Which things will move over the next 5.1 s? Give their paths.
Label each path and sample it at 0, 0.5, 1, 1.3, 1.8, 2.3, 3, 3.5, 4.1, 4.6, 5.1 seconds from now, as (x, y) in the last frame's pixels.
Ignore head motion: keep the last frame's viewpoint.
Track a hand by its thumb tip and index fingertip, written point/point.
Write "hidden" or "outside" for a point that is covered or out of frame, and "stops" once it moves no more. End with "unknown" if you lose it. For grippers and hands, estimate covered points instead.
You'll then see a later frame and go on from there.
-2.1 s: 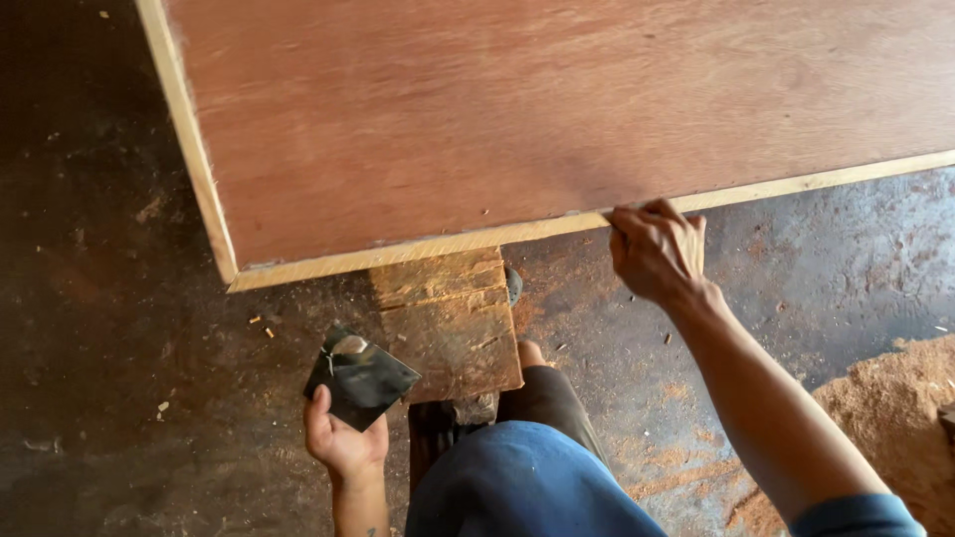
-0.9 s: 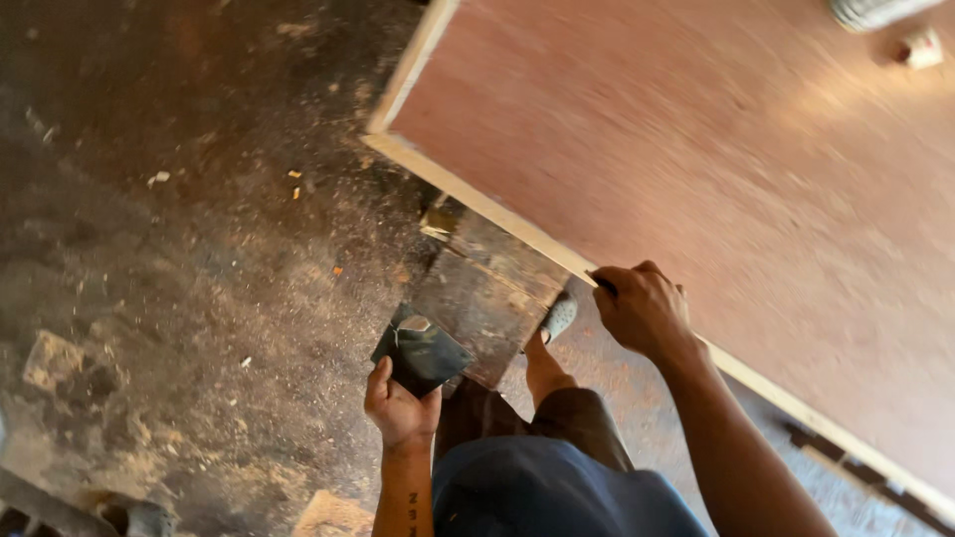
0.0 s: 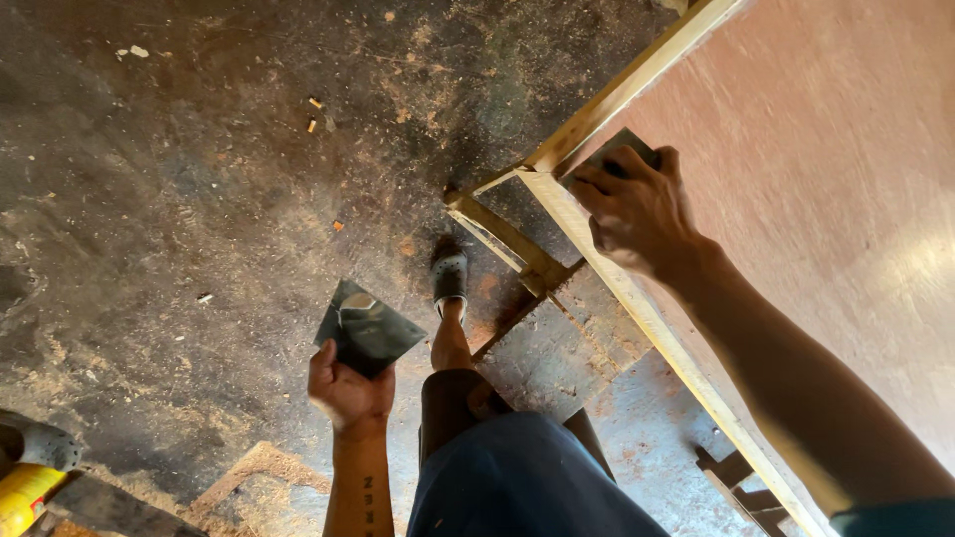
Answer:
dark metal putty scraper: (369, 328) (388, 333) (417, 337) (430, 343) (460, 347) (533, 331) (530, 353) (520, 39) (487, 34) (461, 47) (478, 1)
dark metal putty scraper: (609, 164) (629, 186) (653, 235) (665, 256) (671, 282) (657, 358) (608, 404) (648, 313) (607, 280) (588, 260) (573, 232)
left hand: (324, 342)/(345, 300) (346, 343)/(364, 307) (377, 345)/(395, 310) (393, 349)/(412, 316) (431, 351)/(441, 310) (505, 326)/(516, 313) (508, 343)/(524, 327) (499, 0)/(519, 9) outside/(490, 2) (437, 7)/(470, 21) outside
right hand: (589, 207)/(570, 183) (614, 243)/(594, 213) (631, 286)/(621, 257) (643, 311)/(632, 281) (675, 296)/(664, 277) (683, 367)/(671, 329) (595, 449)/(615, 403) (648, 325)/(644, 295) (607, 290)/(598, 264) (580, 275)/(576, 245) (560, 247)/(554, 215)

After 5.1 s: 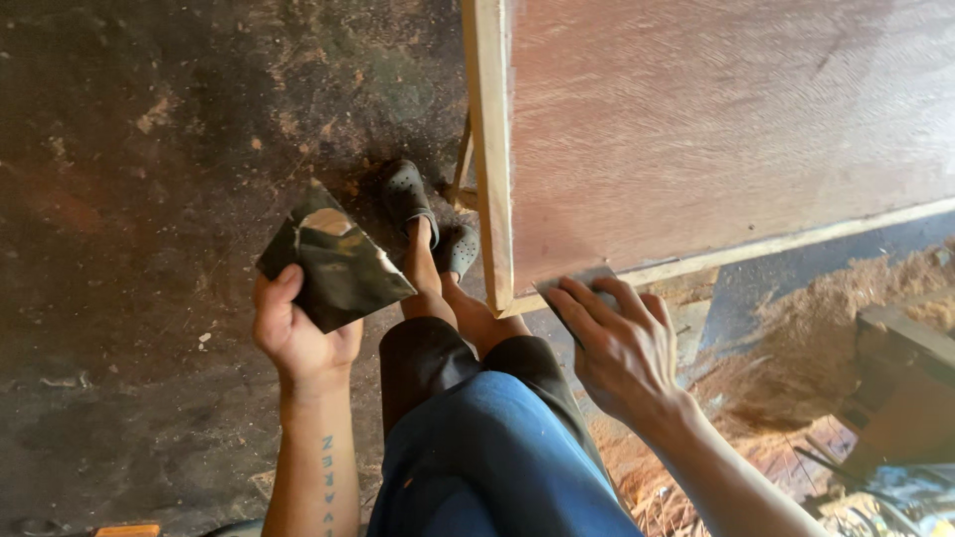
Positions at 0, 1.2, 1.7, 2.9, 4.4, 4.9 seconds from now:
dark metal putty scraper: (334, 261) (506, 357) (703, 423) (735, 503) outside outside
dark metal putty scraper: (576, 292) (732, 326) (849, 448) (772, 534) outside outside
left hand: (288, 270)/(301, 227) (478, 374)/(484, 322) (680, 428)/(691, 412) (708, 501)/(721, 499) outside outside
right hand: (578, 318)/(549, 297) (750, 336)/(742, 292) (884, 465)/(852, 415) outside/(785, 517) outside outside

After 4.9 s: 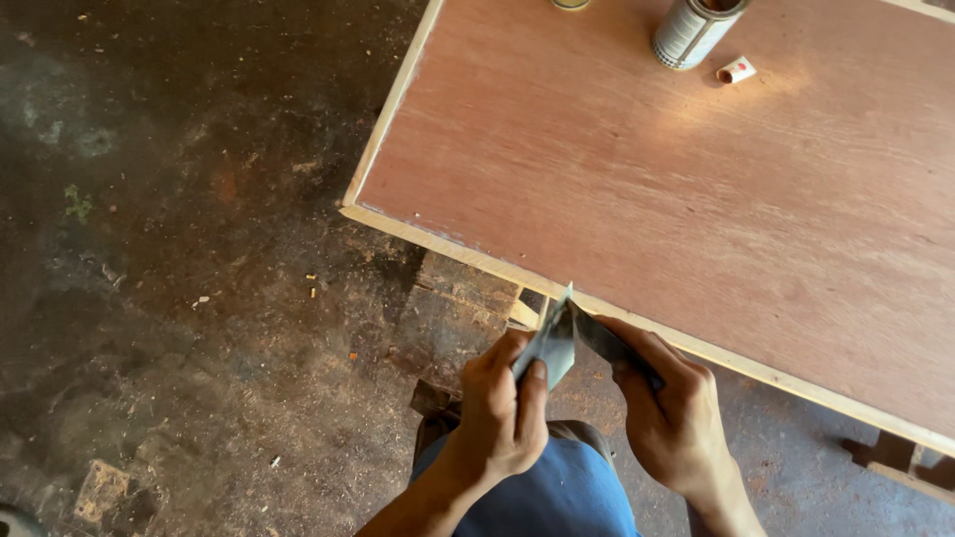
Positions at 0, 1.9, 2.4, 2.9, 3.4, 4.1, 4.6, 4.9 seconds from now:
dark metal putty scraper: (549, 343) (448, 330) (414, 308) (429, 354) (444, 387) (438, 353) (438, 338) (431, 337)
dark metal putty scraper: (609, 342) hidden (594, 370) (616, 366) (652, 333) (670, 339) (712, 352) (734, 355)
left hand: (536, 361)/(538, 354) (409, 334)/(424, 314) (382, 294)/(406, 275) (425, 330)/(438, 336) (450, 362)/(458, 369) (430, 330)/(448, 332) (431, 315)/(448, 327) (426, 312)/(439, 329)
right hand: (628, 365)/(610, 321) (502, 283)/(474, 271) (625, 336)/(582, 320) (618, 384)/(618, 369) (648, 342)/(650, 330) (652, 346)/(652, 333) (689, 361)/(687, 349) (708, 370)/(704, 358)

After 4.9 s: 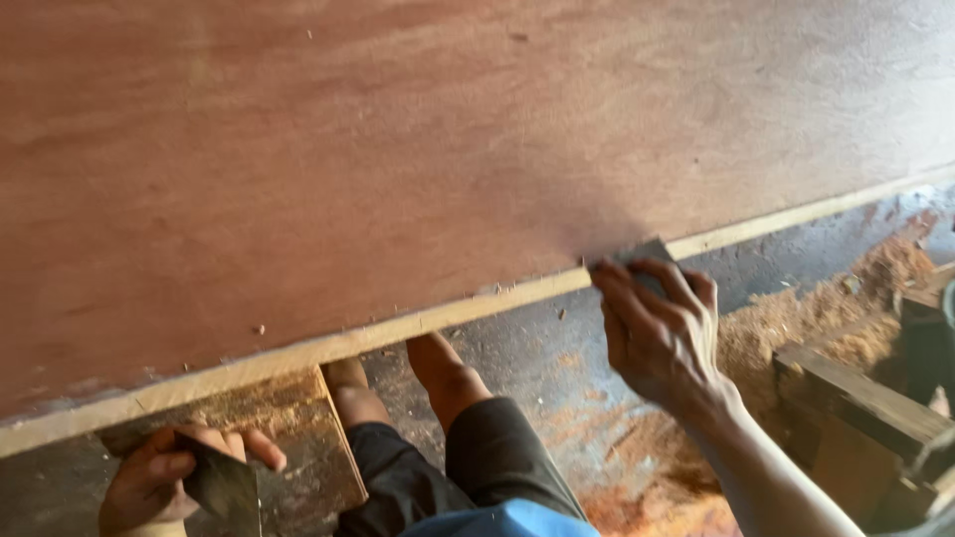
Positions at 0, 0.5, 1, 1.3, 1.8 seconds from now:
dark metal putty scraper: (221, 480) (197, 471) (261, 451) (298, 439) (293, 394)
dark metal putty scraper: (634, 264) (671, 270) (716, 257) (745, 237) (763, 206)
left hand: (182, 451)/(224, 458) (176, 445)/(218, 447) (269, 436)/(308, 429) (303, 421)/(341, 410) (257, 406)/(298, 373)
right hand: (609, 303)/(598, 282) (654, 281)/(641, 264) (702, 269)/(688, 249) (718, 267)/(708, 254) (739, 244)/(731, 229)

